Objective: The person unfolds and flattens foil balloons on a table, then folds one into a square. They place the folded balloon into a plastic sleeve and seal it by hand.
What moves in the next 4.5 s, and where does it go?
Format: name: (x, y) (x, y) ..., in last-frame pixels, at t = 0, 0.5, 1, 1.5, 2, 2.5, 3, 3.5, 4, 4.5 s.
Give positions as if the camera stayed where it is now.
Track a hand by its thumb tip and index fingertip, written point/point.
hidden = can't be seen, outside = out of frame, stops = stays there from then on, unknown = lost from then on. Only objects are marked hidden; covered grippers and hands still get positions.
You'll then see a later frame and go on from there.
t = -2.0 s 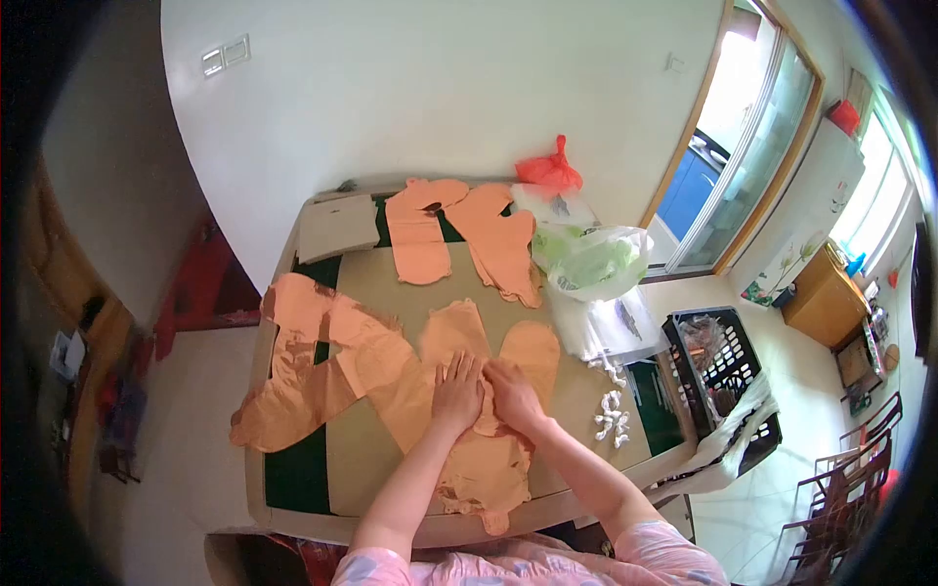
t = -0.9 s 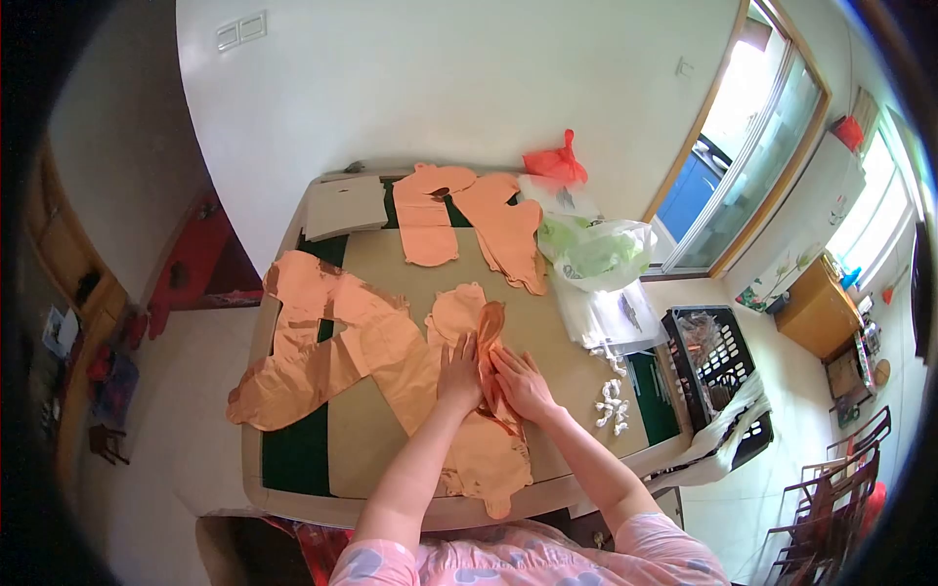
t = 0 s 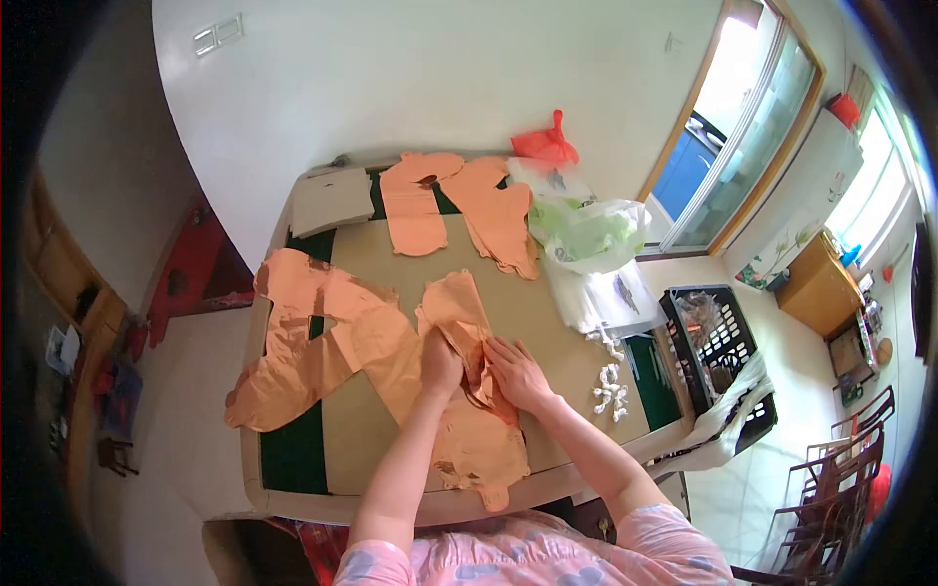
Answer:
rose gold foil balloon: (466, 390) (455, 386) (454, 386) (454, 386) (451, 384) (449, 384) (448, 383) (468, 383) stops
left hand: (453, 336)/(451, 322) (488, 381)/(479, 355) (486, 383)/(478, 356) (487, 382)/(478, 355) (483, 377)/(476, 353) (433, 416)/(432, 400) (378, 385)/(366, 377) (454, 365)/(447, 356) (470, 370)/(457, 343) (470, 368)/(454, 339)
right hand: (493, 369)/(488, 344) (496, 369)/(488, 345) (535, 426)/(510, 407) (550, 443)/(524, 428) (490, 362)/(482, 342) stops

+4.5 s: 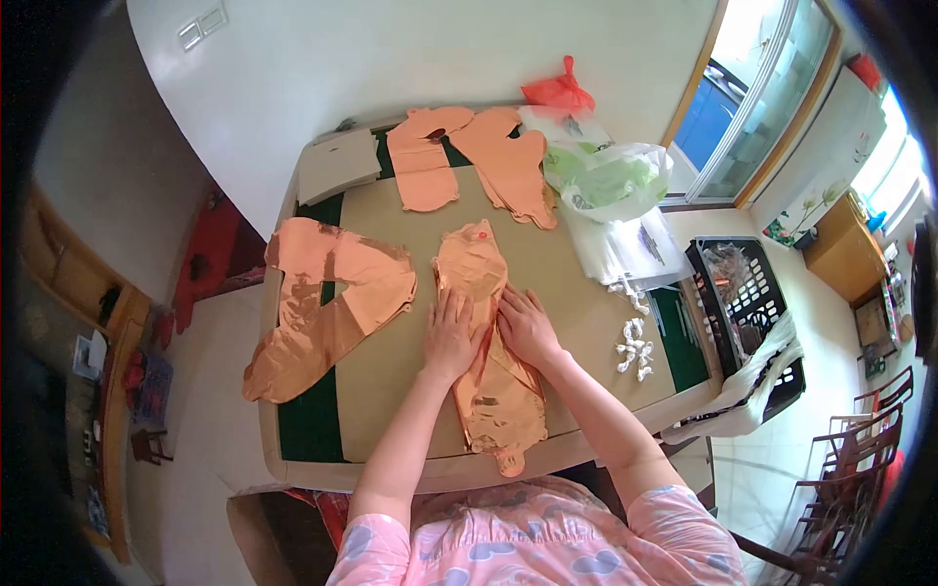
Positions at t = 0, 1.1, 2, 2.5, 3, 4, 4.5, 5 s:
left hand: (485, 325)/(467, 295) (488, 335)/(468, 296) (471, 332)/(449, 299) (467, 396)/(457, 358) (468, 436)/(455, 387) (518, 468)/(519, 437) (539, 465)/(545, 428) (473, 383)/(470, 352)
right hand: (502, 317)/(498, 297) (503, 313)/(500, 290) (490, 304)/(490, 279) stops

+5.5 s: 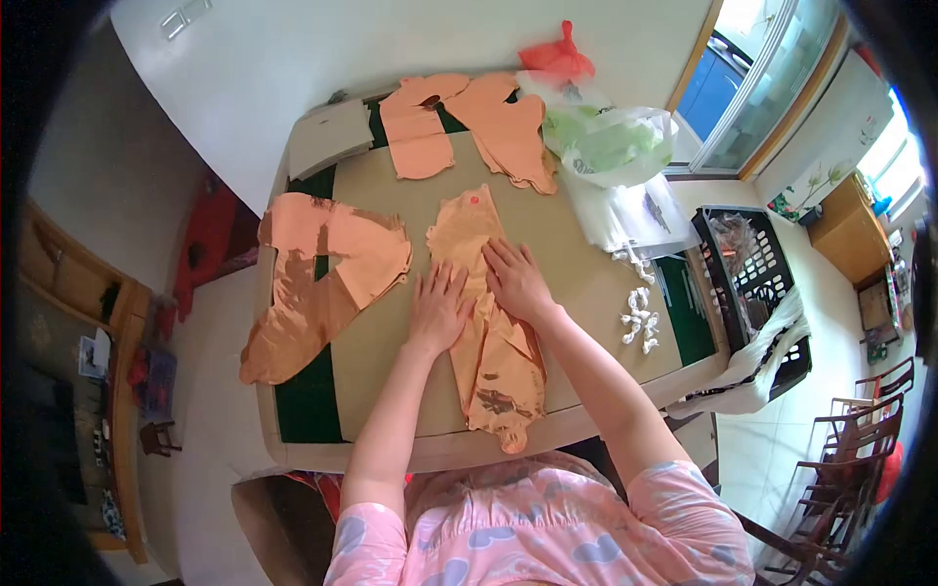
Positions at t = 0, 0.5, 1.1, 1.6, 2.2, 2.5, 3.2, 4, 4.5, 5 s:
rose gold foil balloon: (485, 316) (487, 316) (486, 317) (485, 319) (468, 287) stops
grey cardboard sheet: (330, 136) (330, 136) (330, 136) (330, 136) (330, 136) (330, 136) (329, 137) (375, 206) (488, 332) (486, 335)
left hand: (469, 298)/(462, 268) (470, 298)/(460, 269) (470, 296)/(461, 267) (471, 298)/(464, 269) (403, 220)/(390, 189) (337, 169)/(332, 151) (334, 153)/(336, 148) (383, 230)/(384, 209) (475, 362)/(468, 331) (470, 364)/(465, 335)
right hand: (491, 270)/(489, 246) (552, 345)/(528, 322) (570, 385)/(537, 360) (532, 341)/(509, 320) (644, 457)/(635, 476) (560, 338)/(543, 344) (550, 321)/(532, 321) (550, 329)/(536, 318) (531, 317)/(541, 278) (513, 339)/(509, 310)

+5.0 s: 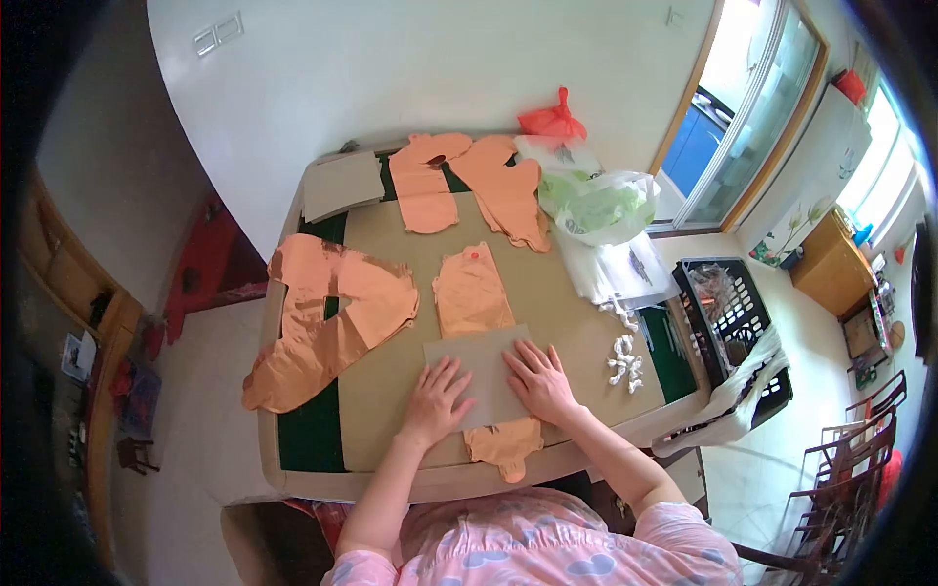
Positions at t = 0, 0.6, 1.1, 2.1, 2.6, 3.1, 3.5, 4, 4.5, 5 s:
rose gold foil balloon: (478, 308) (471, 303) (469, 294) (494, 392) (497, 395) (502, 390) (500, 390) (505, 395) (504, 356) (531, 321)
grey cardboard sheet: (485, 377) (490, 378) (491, 375) (456, 410) (455, 428) (455, 428) (529, 360) (532, 366) (539, 347) (615, 403)
left hand: (471, 401)/(467, 375) (469, 402)/(466, 376) (471, 401)/(469, 373) (452, 389)/(447, 359) (481, 376)/(467, 344) (484, 379)/(470, 347) (484, 379)/(470, 346) (483, 379)/(470, 345) (481, 340)/(466, 312) (439, 331)/(427, 306)
right hand: (511, 380)/(508, 354) (493, 294)/(503, 297) (502, 289)/(502, 289) (497, 365)/(490, 341) (496, 363)/(490, 341) (527, 368)/(534, 360) (531, 395)/(545, 379) (544, 385)/(551, 377) (540, 338)/(549, 335) (666, 403)/(668, 400)

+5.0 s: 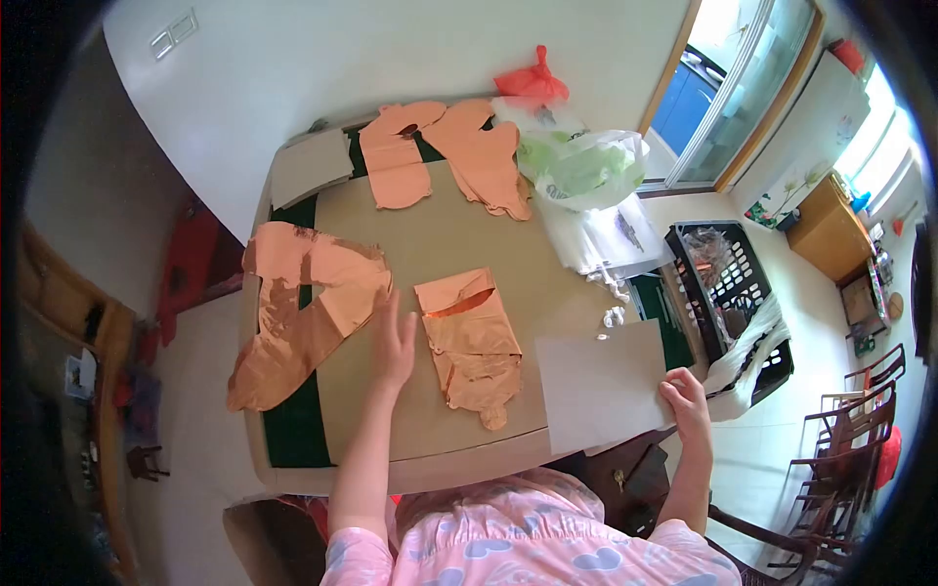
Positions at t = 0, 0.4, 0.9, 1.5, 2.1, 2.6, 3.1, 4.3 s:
rose gold foil balloon: (471, 343) (471, 343) (471, 343) (472, 312) (486, 319) (469, 313) (450, 301) (472, 350)
grey cardboard sheet: (604, 385) (498, 386) (487, 399) (477, 397) (478, 397) (477, 390) (471, 386) (473, 415)
left hand: (412, 315)/(397, 289) (460, 349)/(457, 320) (490, 384)/(491, 357) (440, 265)/(426, 259) (434, 293)/(426, 306) (436, 322)/(431, 319) (431, 317)/(429, 314) (444, 370)/(446, 358)
right hand: (661, 383)/(663, 381) (548, 374)/(554, 373) (506, 388)/(505, 365) (498, 388)/(496, 358) (500, 389)/(497, 358) (497, 383)/(492, 354) (492, 378)/(486, 349) (494, 376)/(486, 350)

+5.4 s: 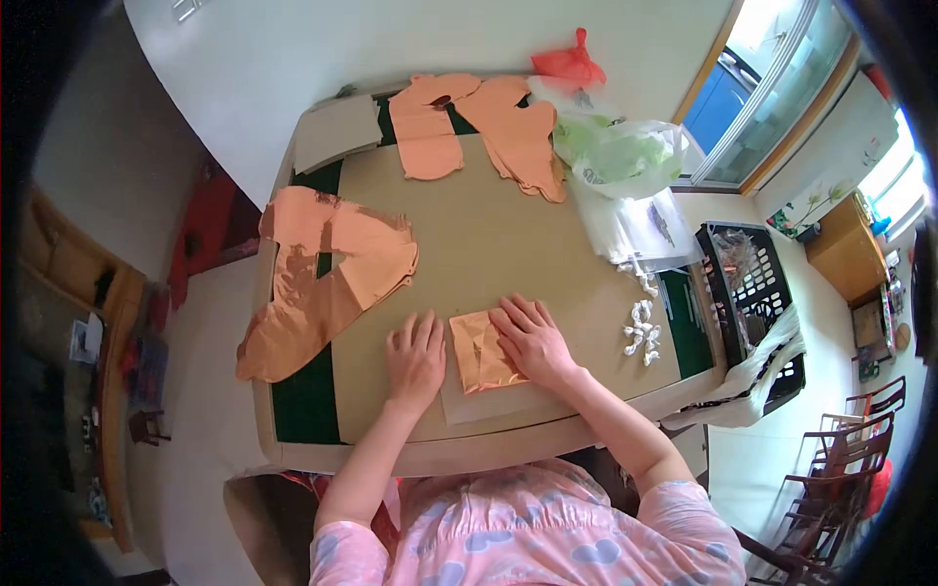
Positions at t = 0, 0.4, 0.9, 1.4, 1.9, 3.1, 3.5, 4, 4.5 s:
rose gold foil balloon: (490, 350) (497, 348) (511, 347) (504, 347) (489, 350) (491, 347) stops
grey cardboard sheet: (494, 403) (494, 403) (518, 392) (502, 397) (502, 397) (502, 397) (502, 397) (502, 397) (510, 383)
left hand: (440, 342)/(438, 324) (480, 328)/(467, 303) (500, 344)/(480, 307) (497, 349)/(480, 312) (475, 351)/(457, 314) (469, 352)/(451, 318) stops
right hand: (504, 341)/(498, 312) (504, 343)/(496, 317) (551, 306)/(551, 297) (509, 324)/(508, 303) (501, 337)/(507, 303) (509, 357)/(512, 321) (552, 370)/(557, 334) (560, 407)/(554, 379) (544, 323)/(553, 315)

